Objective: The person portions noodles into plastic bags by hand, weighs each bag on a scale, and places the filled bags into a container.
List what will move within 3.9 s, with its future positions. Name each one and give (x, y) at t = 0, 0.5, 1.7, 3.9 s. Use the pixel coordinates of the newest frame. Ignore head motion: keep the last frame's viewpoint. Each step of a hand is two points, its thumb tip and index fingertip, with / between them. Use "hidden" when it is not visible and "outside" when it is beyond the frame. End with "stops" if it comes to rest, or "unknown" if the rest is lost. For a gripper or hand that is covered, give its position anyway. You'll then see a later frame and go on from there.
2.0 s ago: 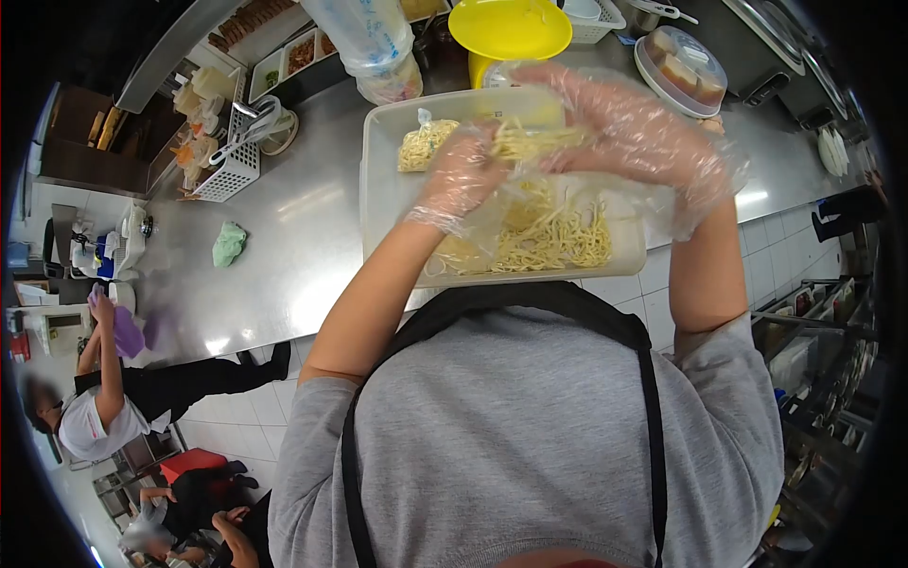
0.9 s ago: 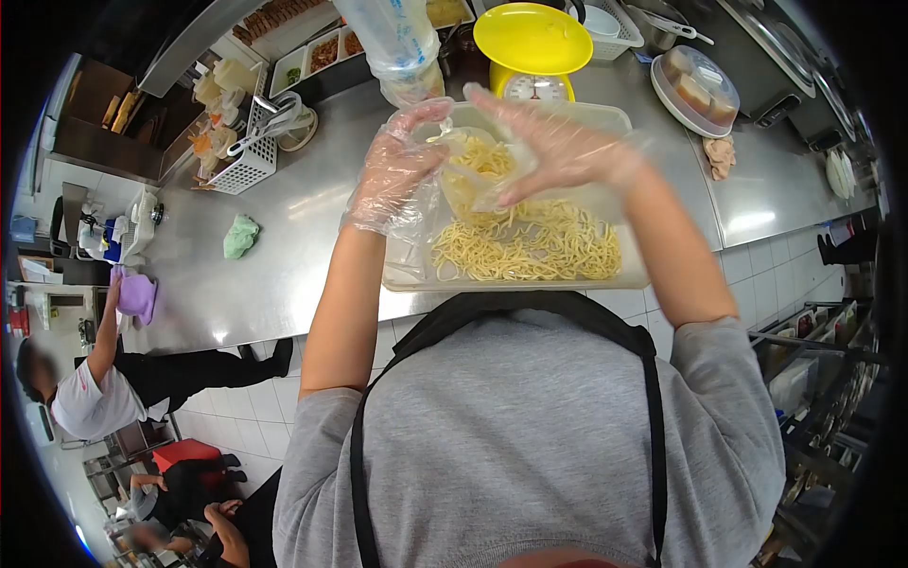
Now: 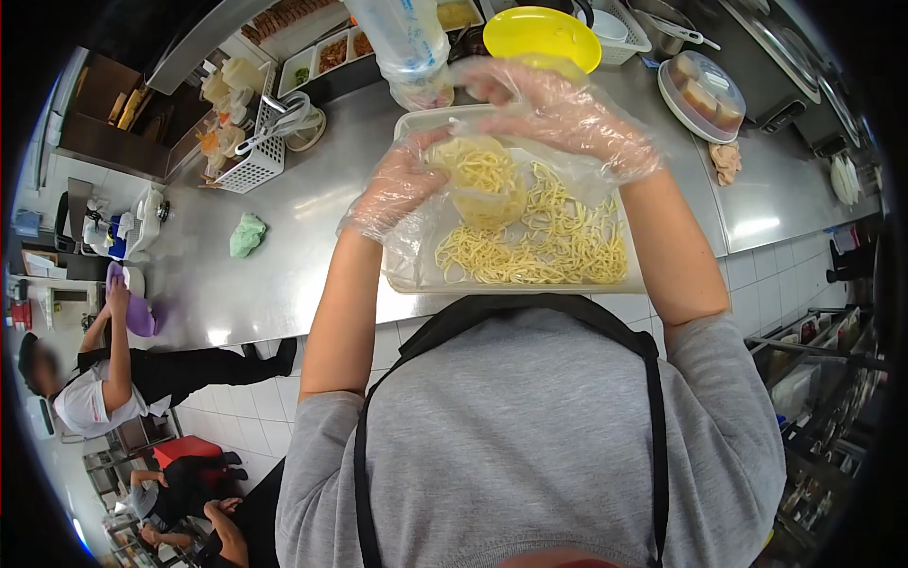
clear plastic bag of noodles: (482, 182) (492, 182) (534, 34) (538, 37)
pile of loose yellow noodles: (542, 244) (542, 244) (542, 254) (578, 254)
left hand: (445, 175)/(447, 134) (468, 178)/(469, 122) outside outside
right hand: (486, 138)/(463, 83) (519, 118)/(506, 85) (554, 223)/(544, 210) outside

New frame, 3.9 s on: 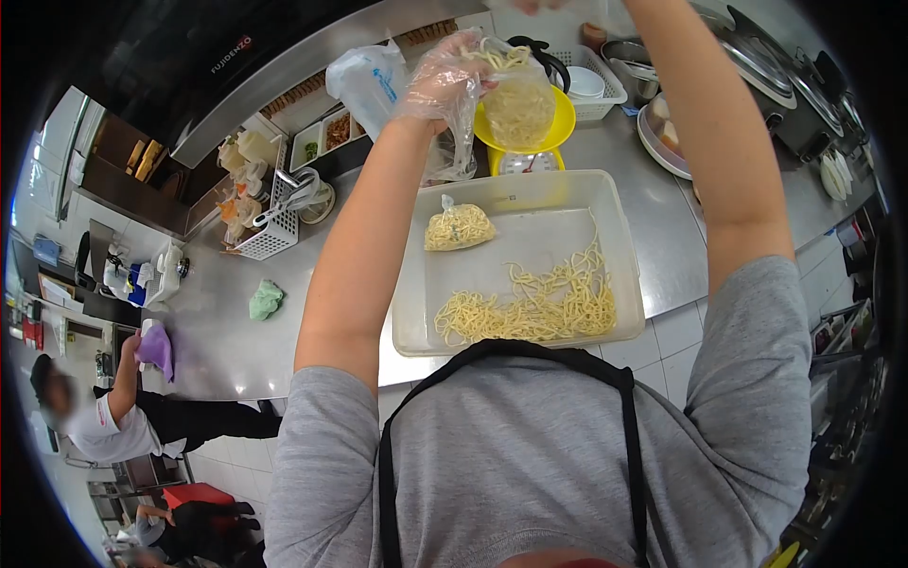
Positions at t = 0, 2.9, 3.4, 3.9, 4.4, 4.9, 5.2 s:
pile of loose yellow noodles: (539, 307) (539, 307) (539, 307) (539, 307) (539, 307) (539, 307) (561, 318)

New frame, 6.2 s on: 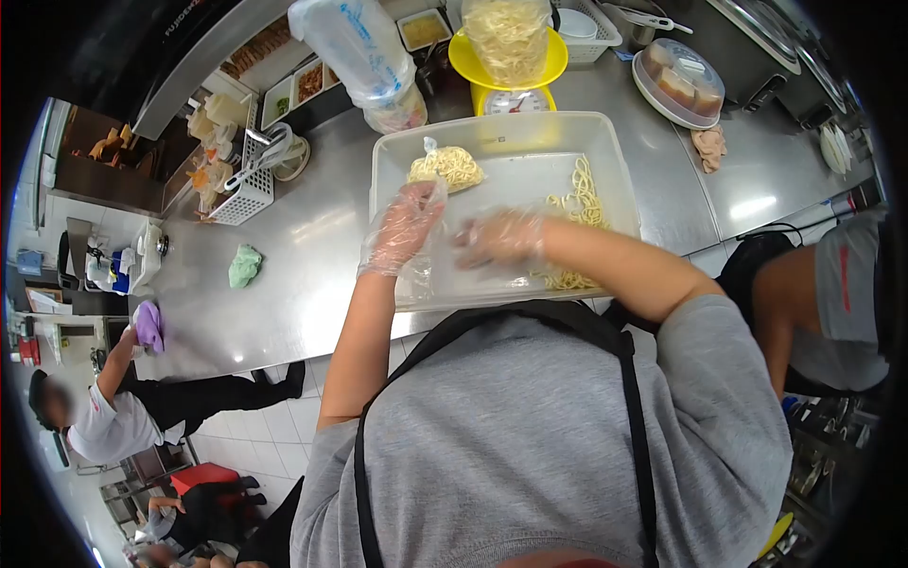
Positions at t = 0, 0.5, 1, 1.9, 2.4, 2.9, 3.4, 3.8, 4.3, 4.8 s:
clear plastic bag of noodles: (506, 37) (506, 37) (506, 37) (518, 28) (457, 203) (447, 196) (442, 205) (439, 210) (447, 225) (433, 258)
pile of loose yellow noodles: (575, 234) (566, 257) (569, 262) (563, 255) (546, 257) stops
left hand: (439, 203)/(427, 179) (468, 261)/(452, 229) (556, 245)/(568, 216) outside (436, 170)/(460, 118) (438, 214)/(435, 182) (395, 202)/(382, 179) (397, 213)/(389, 178) (330, 247)/(272, 192) (464, 252)/(465, 193)
right hand: (485, 265)/(465, 250) (558, 234)/(557, 217) (571, 228)/(570, 217) (563, 233)/(562, 221) (513, 201)/(508, 170) (490, 199)/(487, 183) (478, 169)/(470, 139) (439, 207)/(394, 141) (436, 184)/(426, 184) (369, 236)/(348, 231)

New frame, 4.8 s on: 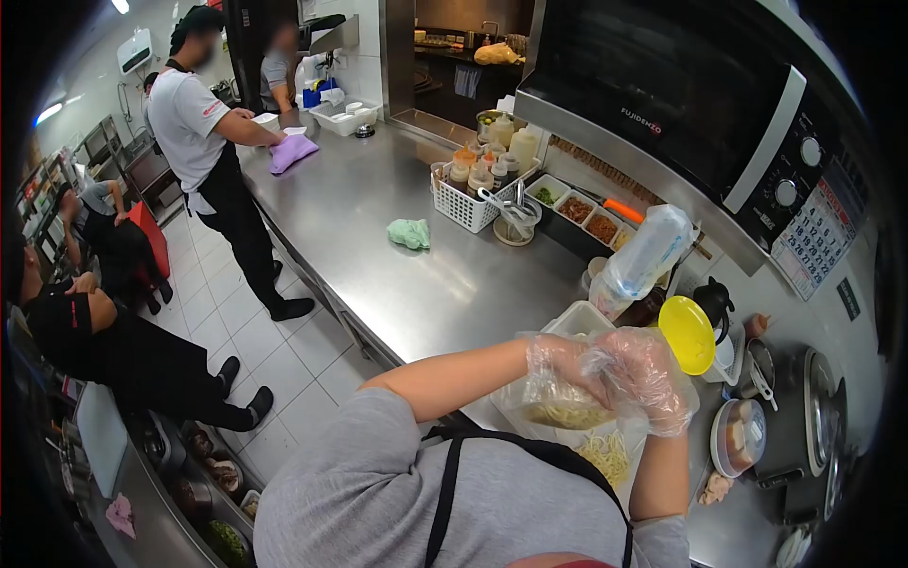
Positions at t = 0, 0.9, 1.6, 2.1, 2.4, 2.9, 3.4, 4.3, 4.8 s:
clear plastic bag of noodles: (567, 398) (588, 409) (609, 403) (624, 396) (648, 377) (657, 374) (647, 397) (666, 371) (659, 386)
left hand: (599, 413)/(620, 388) (611, 405)/(627, 393) (631, 398)/(649, 377) (639, 365)/(660, 337) (636, 365)/(650, 346) (636, 381)/(656, 350) (635, 398)/(650, 371) (649, 366)/(659, 348) (657, 396)/(669, 376)
right hand: (606, 363)/(605, 351) (658, 364)/(663, 355) (667, 367)/(650, 369) (645, 371)/(634, 351) (661, 389)/(676, 317) (681, 370)/(665, 354) (603, 392)/(617, 373) (684, 385)/(688, 345) (638, 392)/(649, 370)

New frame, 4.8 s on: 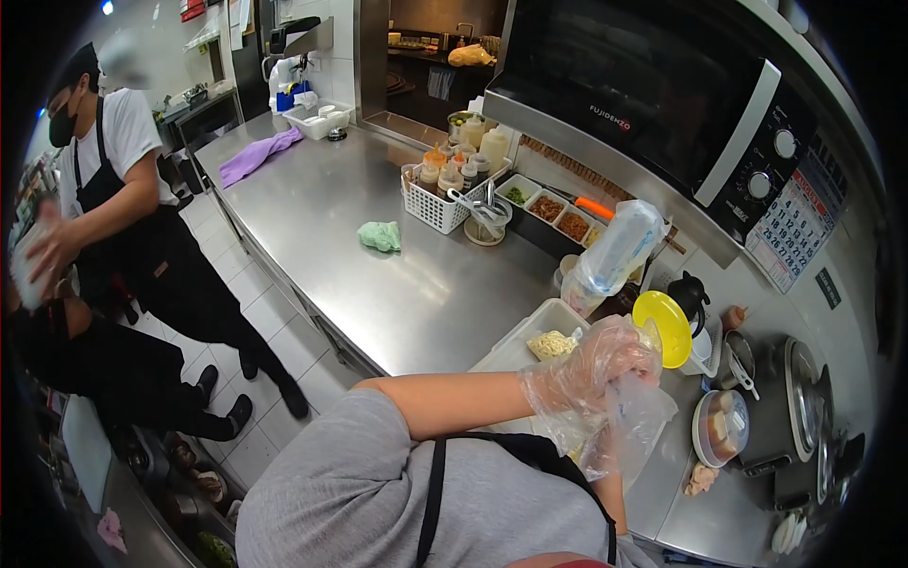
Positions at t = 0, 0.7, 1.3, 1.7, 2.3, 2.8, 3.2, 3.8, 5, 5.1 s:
clear plastic bag of noodles: (634, 381) (662, 358) (633, 357) (623, 351) (639, 343) (639, 341) (572, 382) (562, 382) (538, 389) (549, 391)
left hand: (631, 391)/(642, 370) (616, 373)/(628, 363) (615, 345)/(619, 322) (613, 358)/(619, 326) (596, 326)/(611, 317) (634, 310)/(629, 309) (571, 353)/(567, 351) (579, 377)/(577, 370) (560, 370)/(560, 363) (564, 373)/(565, 367)
right hand: (614, 387)/(624, 365) (705, 365)/(680, 380) (623, 358)/(658, 323) (611, 367)/(650, 332) (632, 351)/(638, 329) (631, 342)/(617, 335) (579, 371)/(575, 368) (596, 361)/(583, 365) (554, 369)/(557, 373) (561, 371)/(564, 375)

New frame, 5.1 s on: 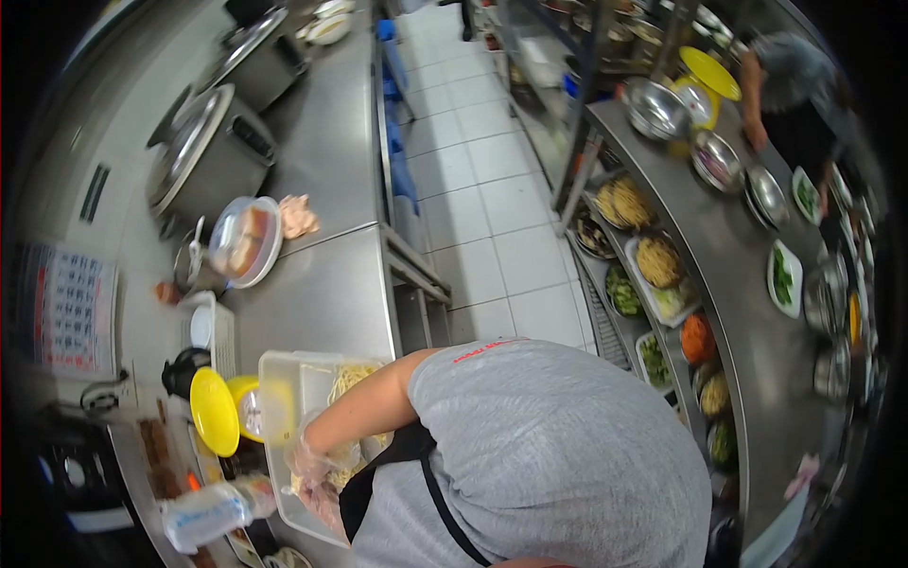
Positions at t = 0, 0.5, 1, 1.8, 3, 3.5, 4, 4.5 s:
white dish of green peppers: (783, 277) (783, 277) (783, 277) (783, 277) (782, 280) (633, 206) (332, 263) (265, 308)
left hand: (315, 477)/(310, 479) (309, 452)/(301, 451) (308, 477)/(299, 474) (275, 542)/(255, 541) (575, 416)/(557, 422) (380, 505)/(362, 510) (340, 543)/(329, 546) (343, 544)/(331, 543)
right hand: (315, 485)/(316, 470) (313, 464)/(312, 451) (328, 497)/(320, 486) (595, 311)/(592, 308) (800, 305)/(798, 301) (687, 208)/(672, 198) (379, 236)/(372, 238) (294, 293)/(294, 282)

